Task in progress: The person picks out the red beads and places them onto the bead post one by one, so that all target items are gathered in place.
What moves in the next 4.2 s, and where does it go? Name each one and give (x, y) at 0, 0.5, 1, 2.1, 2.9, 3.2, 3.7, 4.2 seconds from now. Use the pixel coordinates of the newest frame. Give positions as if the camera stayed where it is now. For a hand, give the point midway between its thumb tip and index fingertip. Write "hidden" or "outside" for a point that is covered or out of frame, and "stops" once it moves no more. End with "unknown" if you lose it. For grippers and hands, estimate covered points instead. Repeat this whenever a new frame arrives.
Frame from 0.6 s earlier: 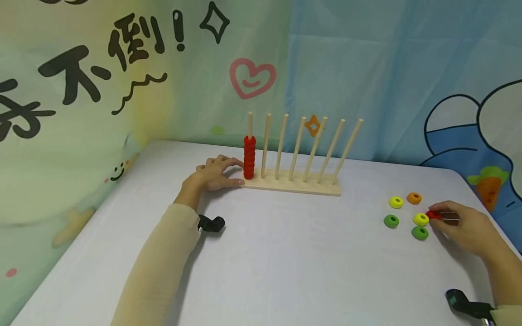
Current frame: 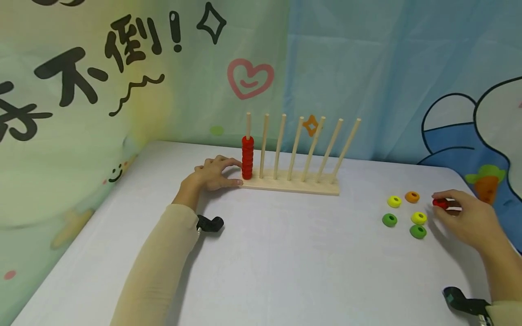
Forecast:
red bead: (440, 204) (433, 195) (418, 191) (375, 179) (352, 179) (339, 181) (318, 177) (302, 174)
right hand: (435, 203) (427, 194) (412, 191) (372, 180) (348, 182) (338, 184) (318, 181) (304, 177)

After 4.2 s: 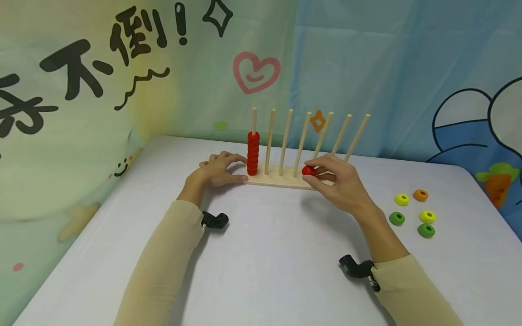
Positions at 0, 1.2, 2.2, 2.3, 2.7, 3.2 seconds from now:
red bead: (309, 171) (283, 148) (262, 121) (260, 119) (258, 113) (255, 107)
right hand: (311, 174) (287, 152) (266, 124) (265, 122) (262, 116) (258, 109)

